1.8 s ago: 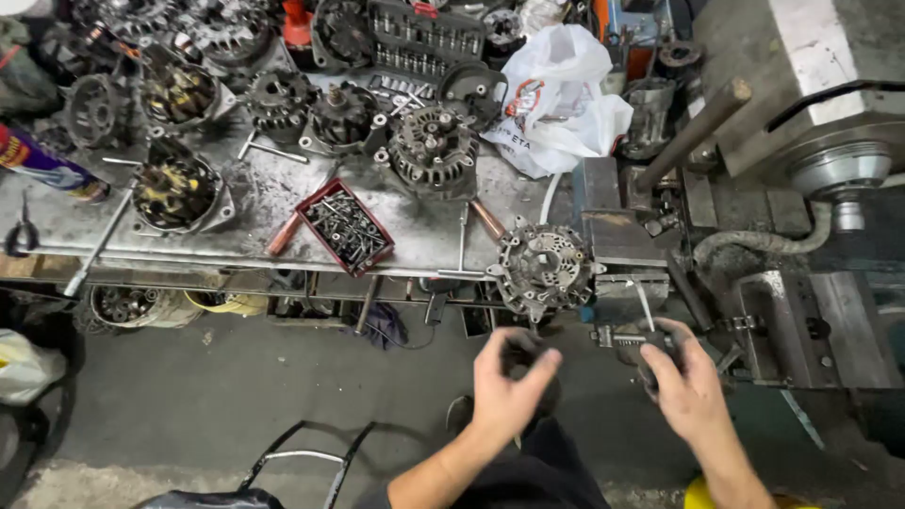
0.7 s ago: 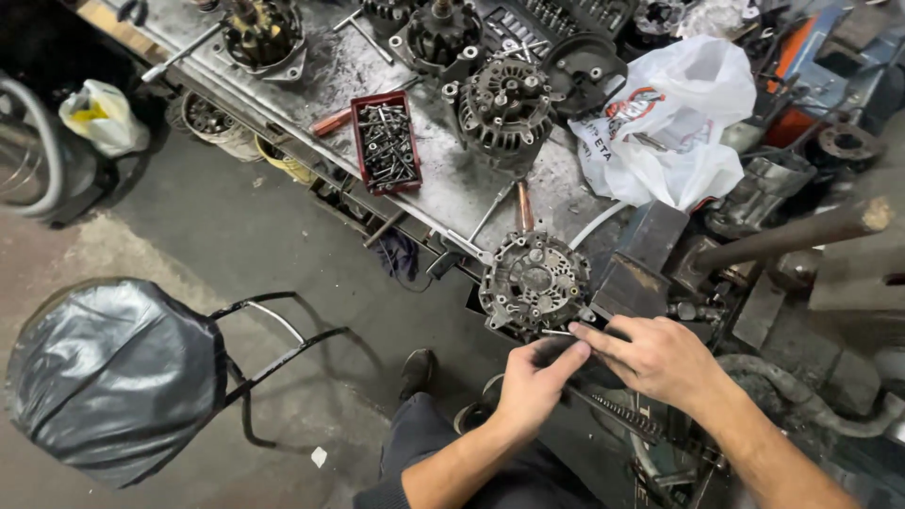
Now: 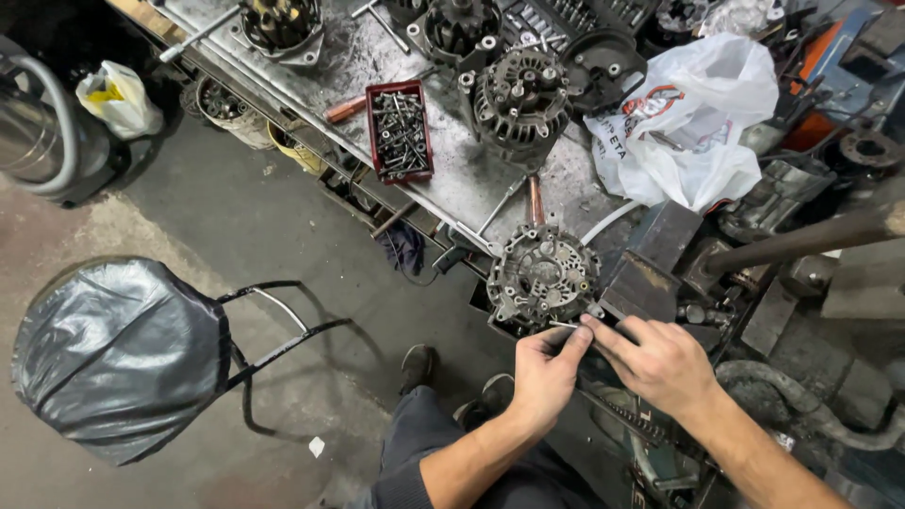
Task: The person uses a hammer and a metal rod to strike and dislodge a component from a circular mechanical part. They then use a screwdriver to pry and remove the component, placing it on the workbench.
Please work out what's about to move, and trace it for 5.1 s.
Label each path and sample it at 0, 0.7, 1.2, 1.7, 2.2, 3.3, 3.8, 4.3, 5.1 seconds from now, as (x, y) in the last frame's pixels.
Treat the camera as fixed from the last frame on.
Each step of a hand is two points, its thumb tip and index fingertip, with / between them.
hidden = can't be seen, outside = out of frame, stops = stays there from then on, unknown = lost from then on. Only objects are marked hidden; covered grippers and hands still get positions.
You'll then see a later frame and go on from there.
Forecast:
black-handled screwdriver: (591, 331) (652, 314) (588, 374) (568, 361) (560, 361) (621, 374) (594, 380) (605, 425) (623, 475)
left hand: (584, 336)/(594, 337) (561, 360)/(567, 353) (498, 253)/(477, 231) (517, 244)/(513, 234) (518, 242)/(521, 237) (517, 250)/(525, 237) (509, 242)/(547, 252) (491, 227)/(494, 239) (506, 194)/(518, 176)
right hand: (609, 347)/(586, 314) (649, 331)/(649, 293) (580, 389)/(588, 358) (558, 375)/(571, 346) (553, 372)/(561, 347) (611, 382)/(624, 358) (582, 388)/(594, 375) (592, 434)/(604, 419) (609, 492)/(623, 467)

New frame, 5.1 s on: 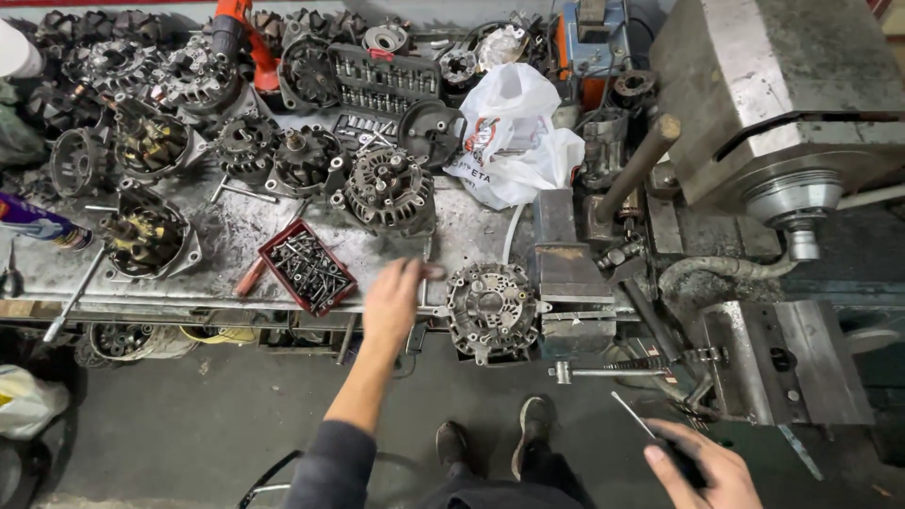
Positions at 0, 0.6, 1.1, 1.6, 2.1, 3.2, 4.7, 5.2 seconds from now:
black-handled screwdriver: (655, 437) (607, 423) (648, 455) (672, 432) (683, 376) (715, 302) hidden hidden
long brown-handled screwdriver: (431, 271) (476, 371) (535, 379) (529, 375) (539, 377) (537, 346) (561, 377) (561, 377)
hammer: (645, 311) (645, 311) (645, 311) (645, 311) (645, 311) (676, 288) (736, 256) (718, 299)
dark metal punch rod: hidden hidden hidden hidden hidden hidden (424, 269) (484, 272)
left hand: (416, 278)/(416, 259) (492, 413)/(478, 415) (544, 435)/(554, 415) (549, 428)/(542, 400) (555, 418)/(552, 396) (583, 392)/(574, 358) (447, 279)/(426, 251) (472, 239)/(487, 273)
right hand: (655, 459)/(650, 430) (604, 442)/(600, 415) (648, 473)/(642, 449) (676, 451)/(664, 426) (674, 393)/(680, 382) (677, 329)/(692, 312) (698, 292)/(739, 241) (722, 368)/(720, 304)

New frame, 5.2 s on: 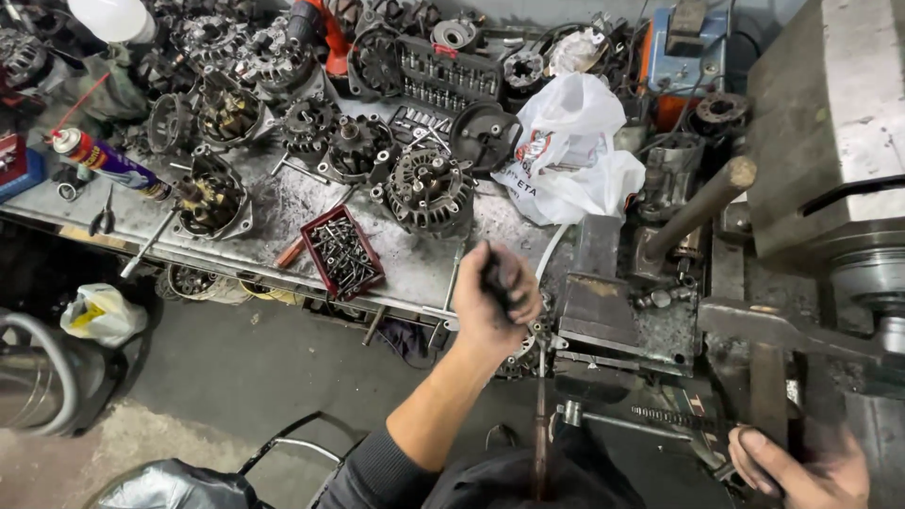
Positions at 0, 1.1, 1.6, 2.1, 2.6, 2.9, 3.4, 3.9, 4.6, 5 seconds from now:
hammer: (768, 365) (736, 365) (697, 334) (637, 343) (659, 334) (634, 326) (690, 309) (626, 320) (618, 324) (650, 325)
dark metal punch rod: (495, 283) (564, 307) (570, 309) (570, 308) (558, 303) (556, 298) (557, 299) (563, 299) (556, 304) (557, 310)
left hand: (489, 246)/(498, 285) (592, 319)/(591, 327) (601, 329)/(608, 327) (592, 336)/(594, 328) (587, 326)/(590, 322) (582, 325)/(593, 314) (592, 317)/(572, 325) (591, 330)/(596, 319) (584, 332)/(587, 323) (585, 337)/(589, 329)
right hand: (753, 443)/(769, 371) (736, 423)/(722, 372) (690, 402)/(707, 428) (645, 407)/(661, 436) (662, 404)/(685, 434) (652, 397)/(676, 430) (673, 382)/(693, 416) (635, 387)/(662, 409) (648, 394)/(669, 423) (673, 409)/(677, 419)

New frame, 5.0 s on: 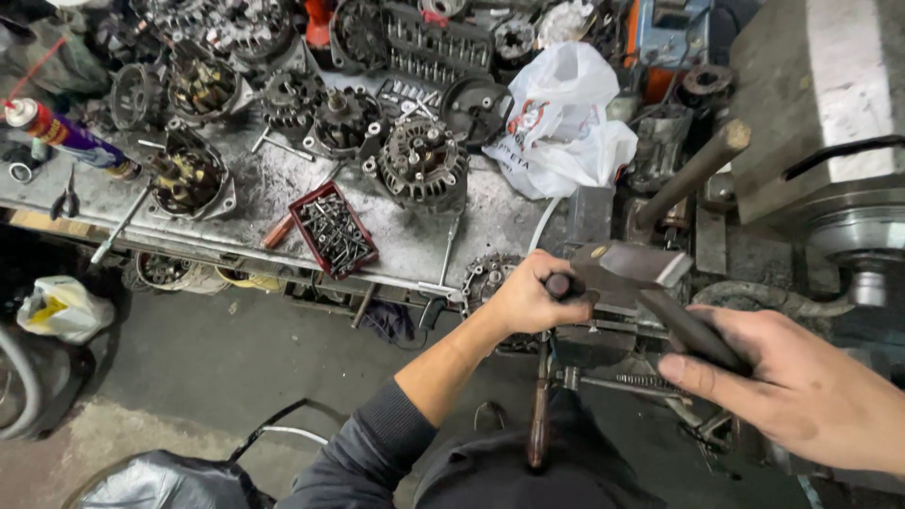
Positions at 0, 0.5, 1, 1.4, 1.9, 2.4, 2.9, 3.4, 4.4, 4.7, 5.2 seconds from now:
hammer: (653, 294) (681, 299) (640, 306) (626, 304) (731, 272) (641, 288) (817, 259) (869, 251) (688, 388) (586, 383) (599, 387)
dark metal punch rod: (559, 286) (555, 279) (560, 284) (566, 289) (560, 284) (560, 288) (574, 281) (533, 254) (564, 289) (562, 297) (486, 308)
left hand: (587, 311)/(591, 303) (585, 299)/(565, 300) (588, 305)/(587, 297) (595, 309)/(603, 293) (587, 304)/(568, 301) (588, 311)/(556, 310) (578, 287)/(581, 305) (537, 249)/(555, 255) (581, 301)/(570, 319) (573, 301)/(551, 309) (494, 289)/(511, 303)
right hand: (676, 373)/(679, 383) (700, 375)/(692, 359) (662, 379)/(660, 372) (652, 386)/(670, 393) (705, 369)/(728, 368) (656, 373)/(653, 362) (786, 380)/(808, 365) (852, 390)/(878, 375) (650, 426)/(651, 418) (542, 423)/(556, 425) (541, 423)/(559, 427)

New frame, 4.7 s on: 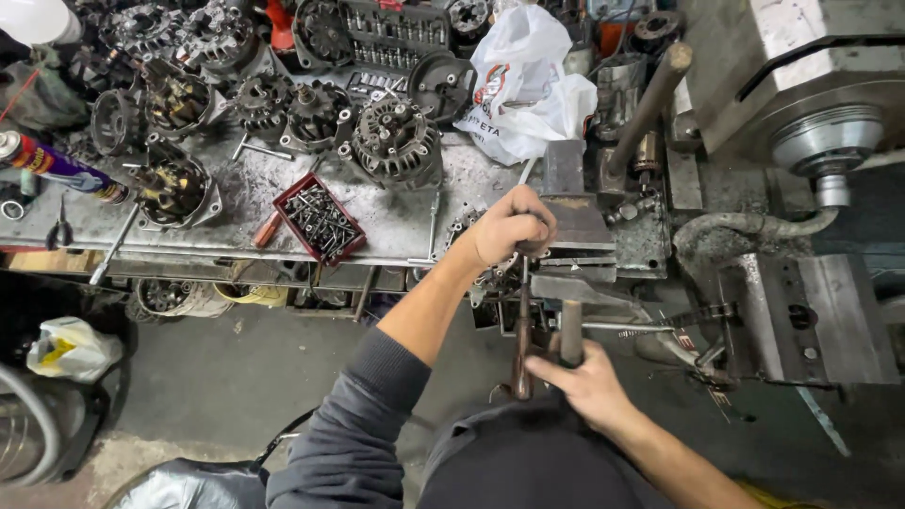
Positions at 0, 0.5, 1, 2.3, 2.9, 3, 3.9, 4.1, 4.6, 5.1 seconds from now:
long brown-handled screwdriver: (523, 328) (527, 331) (545, 342) (536, 328) (562, 316) (573, 305) (597, 268) (595, 259) (589, 272) (583, 281)
hammer: (571, 322) (583, 324) (605, 351) (585, 325) (644, 321) (660, 311) (640, 255) (637, 245) (631, 267) (645, 284)
dark metal punch rod: (530, 233) (456, 247) (535, 334) (524, 324) (543, 310) (554, 303) (559, 279) (566, 275) (577, 295) (576, 291)
left hand: (540, 235)/(522, 246) (461, 227)/(478, 239) (558, 333)/(551, 333) (545, 315)/(544, 322) (567, 300)/(565, 305) (578, 294)/(575, 297) (581, 265)/(577, 289) (589, 265)/(580, 284) (605, 287)/(596, 298) (610, 288)/(587, 293)
right hand: (534, 366)/(548, 367) (534, 367)/(551, 367) (554, 389)/(571, 396) (546, 371)/(555, 366) (597, 381)/(616, 359) (614, 368)/(626, 348) (637, 316)/(640, 296) (636, 301)/(640, 288) (622, 331)/(628, 308) (667, 337)/(645, 316)

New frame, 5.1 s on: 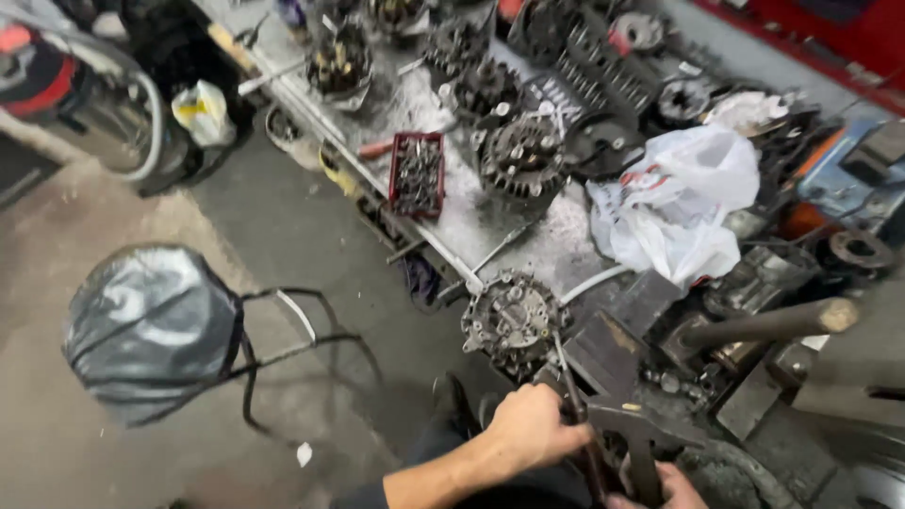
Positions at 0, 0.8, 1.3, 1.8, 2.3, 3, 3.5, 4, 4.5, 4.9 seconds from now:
long brown-handled screwdriver: (577, 403) (558, 404) (564, 416) stops
hammer: (641, 450) (610, 442) (680, 441) (725, 397) (713, 398) (707, 387) (714, 332) (730, 316) (649, 315) (650, 289)
dark metal punch rod: (563, 406) (545, 406) (512, 349) (527, 328) (530, 324) (563, 331) (588, 307) (585, 296) stops
left hand: (589, 433)/(572, 415) (566, 427)/(559, 413) (543, 364)/(535, 369) (548, 329)/(538, 357) (549, 325)/(542, 352) (573, 354)/(575, 345) (591, 334)/(597, 318) (608, 321)/(599, 317) (605, 329)/(627, 310) (604, 325)/(581, 329)
right hand: (615, 507)/(614, 472) (581, 505)/(577, 451) (670, 498)/(687, 457) (700, 459)/(692, 443) (684, 462)/(683, 451) (683, 453)/(681, 451) (716, 382)/(701, 381) (705, 358)/(696, 379) (673, 360)/(666, 367) (670, 340)/(695, 369)

